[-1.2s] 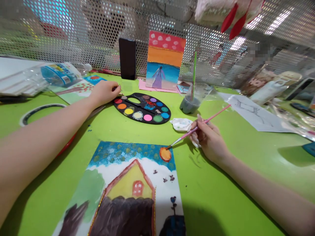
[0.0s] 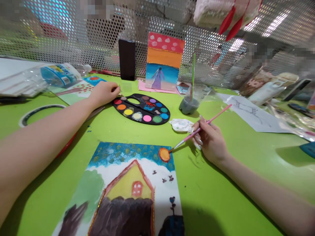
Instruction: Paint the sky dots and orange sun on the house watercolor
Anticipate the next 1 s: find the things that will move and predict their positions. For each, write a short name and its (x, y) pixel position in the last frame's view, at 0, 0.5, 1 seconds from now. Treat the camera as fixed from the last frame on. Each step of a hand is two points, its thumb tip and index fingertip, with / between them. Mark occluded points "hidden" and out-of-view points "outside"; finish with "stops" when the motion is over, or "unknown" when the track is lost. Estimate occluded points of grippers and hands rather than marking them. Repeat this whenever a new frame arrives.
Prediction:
pink paintbrush: (200, 128) (205, 125) (204, 123)
left hand: (119, 89)/(113, 93) (115, 82)/(113, 87) (125, 76)/(125, 69)
right hand: (198, 120)/(194, 131) (204, 116)/(199, 126) (204, 114)/(198, 125)

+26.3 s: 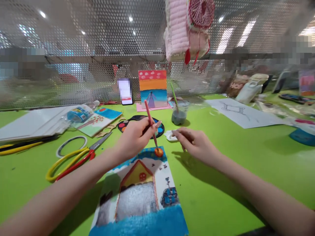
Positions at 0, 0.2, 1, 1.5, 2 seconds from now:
pink paintbrush: (152, 125) (154, 127) (153, 126) (155, 126) (175, 123)
left hand: (160, 123)/(155, 131) (162, 127)/(159, 135) (161, 129)/(158, 136) (161, 131)/(160, 136) (136, 119)/(129, 127)
right hand: (173, 135)/(172, 140) (171, 139)/(171, 147) (167, 143)/(168, 150) (159, 146)/(158, 137) (160, 130)/(162, 141)

